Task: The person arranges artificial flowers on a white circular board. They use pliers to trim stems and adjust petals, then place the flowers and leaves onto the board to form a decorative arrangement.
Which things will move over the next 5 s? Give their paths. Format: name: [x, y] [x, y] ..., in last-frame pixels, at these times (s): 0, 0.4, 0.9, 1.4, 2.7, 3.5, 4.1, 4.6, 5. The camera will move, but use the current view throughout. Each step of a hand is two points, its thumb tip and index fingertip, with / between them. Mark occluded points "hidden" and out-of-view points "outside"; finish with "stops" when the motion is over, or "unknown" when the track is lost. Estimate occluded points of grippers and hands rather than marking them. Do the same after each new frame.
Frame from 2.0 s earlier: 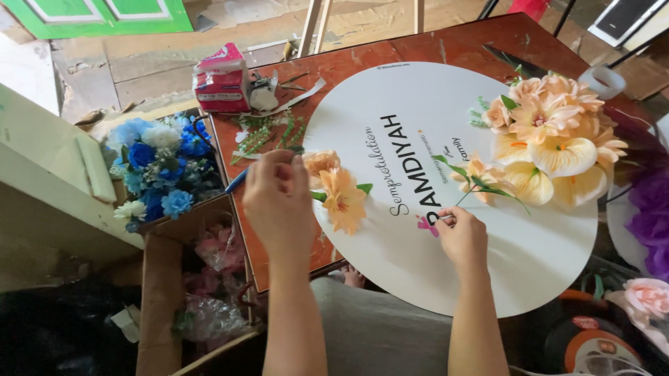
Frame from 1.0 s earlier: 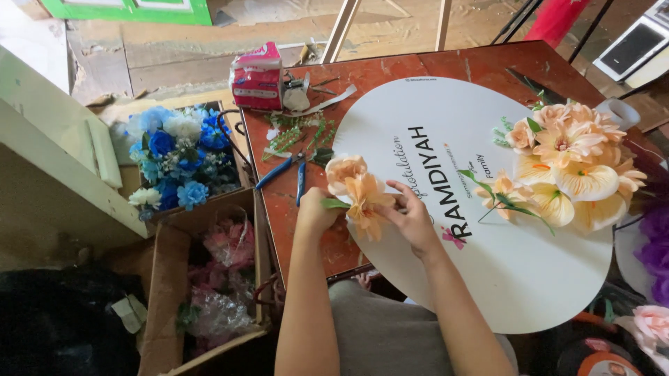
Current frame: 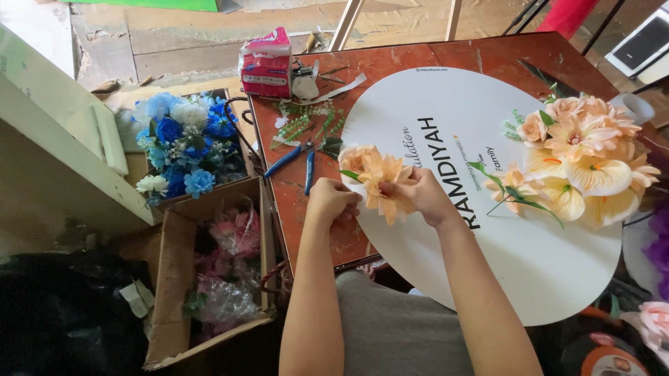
peach dahlia with two leaves: [387, 186] [373, 191] [364, 191] [369, 186] [371, 198] stops
left hand: [358, 200]/[357, 201] [353, 203]/[352, 197] [355, 193]/[347, 190] [355, 203]/[356, 201] [303, 149]/[323, 174] [326, 154]/[304, 153] [355, 176]/[340, 188] [331, 181]/[333, 182] [332, 185]/[322, 184]
right hand: [377, 188]/[381, 181] [363, 192]/[372, 185] [360, 192]/[372, 187] [364, 189]/[373, 183] [415, 165]/[400, 176] [417, 192]/[423, 188] [411, 205]/[416, 192] [395, 218]/[400, 196] [391, 228]/[400, 195]

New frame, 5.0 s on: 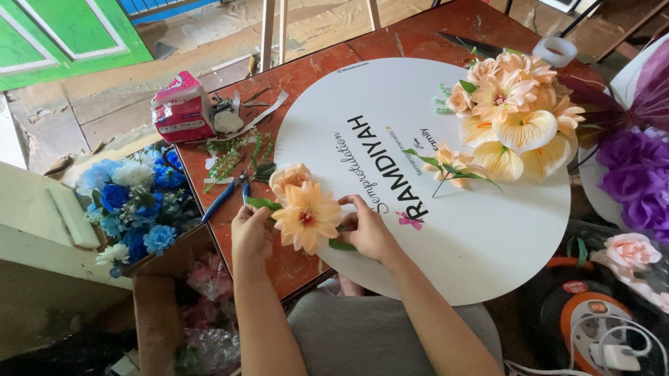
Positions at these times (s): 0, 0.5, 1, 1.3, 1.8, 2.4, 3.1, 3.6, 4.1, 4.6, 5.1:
left hand: [269, 213]/[258, 215] [275, 205]/[261, 198] [272, 213]/[265, 204] [269, 220]/[267, 215] [212, 206]/[199, 203] [268, 204]/[267, 206] [272, 209]/[266, 211] [238, 197]/[254, 206] [285, 246]/[293, 241] [305, 252]/[306, 255] [291, 250]/[295, 245]
right hand: [334, 241]/[337, 206] [326, 251]/[335, 208] [342, 222]/[353, 185] [343, 205]/[356, 180] [414, 175]/[414, 169] [336, 239]/[335, 217] [280, 272]/[309, 218] [298, 260]/[287, 250] [365, 199]/[361, 192] [331, 249]/[342, 206] [344, 196]/[354, 174]

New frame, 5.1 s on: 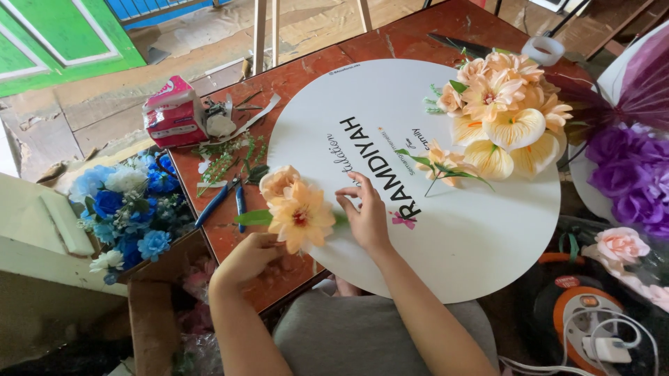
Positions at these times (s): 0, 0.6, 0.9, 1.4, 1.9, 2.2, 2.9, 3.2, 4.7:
pale peach dahlia head: [442, 164] [445, 159] [426, 153] [382, 165] [372, 169] [350, 153] [362, 158] [372, 164] [413, 166]
green two-leaf sprig: [440, 168] [446, 167] [459, 184] [429, 183] [420, 186] [395, 167] [408, 161] [415, 174] [397, 174]
short thin green stem: [431, 186] [434, 175] hidden hidden hidden [362, 199] [420, 189] hidden hidden
left hand: [287, 252]/[291, 247] [319, 202]/[321, 196] [391, 199]/[388, 186] [378, 192]/[383, 200] [376, 189]/[381, 194] [349, 176]/[349, 175] [365, 182]/[363, 179] [369, 183]/[371, 180] [391, 184]/[394, 182]
right hand: [339, 197]/[348, 175] [431, 185]/[426, 178] [414, 179]/[427, 167] [392, 197]/[388, 202] [376, 204]/[373, 206] [365, 213]/[360, 213] [425, 197]/[424, 195] [412, 189]/[419, 185] [398, 186]/[403, 182]

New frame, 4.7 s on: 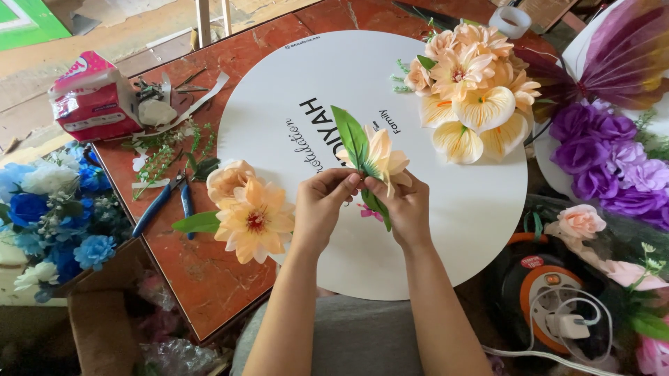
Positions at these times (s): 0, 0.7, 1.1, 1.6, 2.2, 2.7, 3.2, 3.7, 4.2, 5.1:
pale peach dahlia head: [380, 159] [384, 160] [390, 160] [427, 147] [440, 146] [440, 146] [438, 147] [436, 149] [430, 154] [426, 152]
green two-leaf sprig: [363, 167] [366, 163] [368, 162] [353, 177] [355, 174] [357, 181] [367, 171] [348, 189] stops
left hand: [357, 176]/[360, 173] [364, 179]/[362, 175] [362, 176]/[361, 176] [331, 186]/[329, 178] [354, 209]/[357, 202] [342, 204]/[345, 199] [357, 193]/[361, 191] [343, 175]/[348, 174] [158, 234]/[164, 236] [186, 213]/[174, 217]
right hand: [365, 178]/[370, 172] [365, 180]/[374, 170] [368, 180]/[382, 168] [412, 161]/[431, 147] [425, 157]/[446, 144] [426, 157]/[447, 143] [431, 160]/[445, 145] [442, 152]/[444, 138] [437, 153]/[439, 146] [425, 153]/[435, 144]

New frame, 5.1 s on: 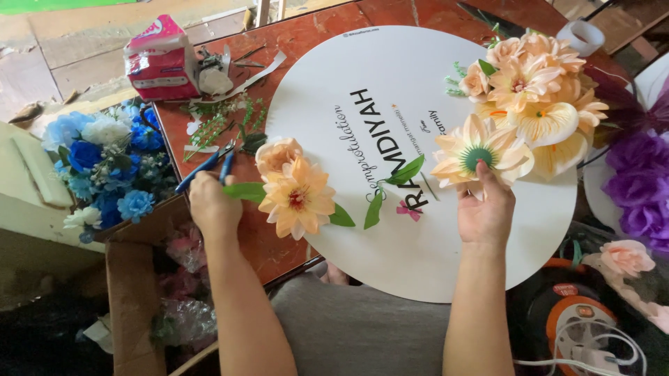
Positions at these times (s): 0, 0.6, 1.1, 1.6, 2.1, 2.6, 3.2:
pale peach dahlia head: [481, 155] [510, 157] [518, 175] [537, 161] [556, 163] [541, 154] [542, 158]
blue-handled pliers: [214, 164] [247, 138] [475, 190] [449, 183] [436, 228] [212, 191] hidden
left hand: [228, 180]/[217, 182] [248, 151]/[237, 140] [481, 224]/[466, 162] [456, 219]/[434, 165] [420, 258]/[426, 209] [239, 196]/[198, 184] [269, 164]/[271, 148]
right hand: [481, 155]/[491, 147] [484, 169]/[508, 164] [502, 203]/[502, 178] [511, 172]/[527, 174] [539, 171]/[563, 171] [529, 166]/[549, 164] [529, 167]/[552, 164]

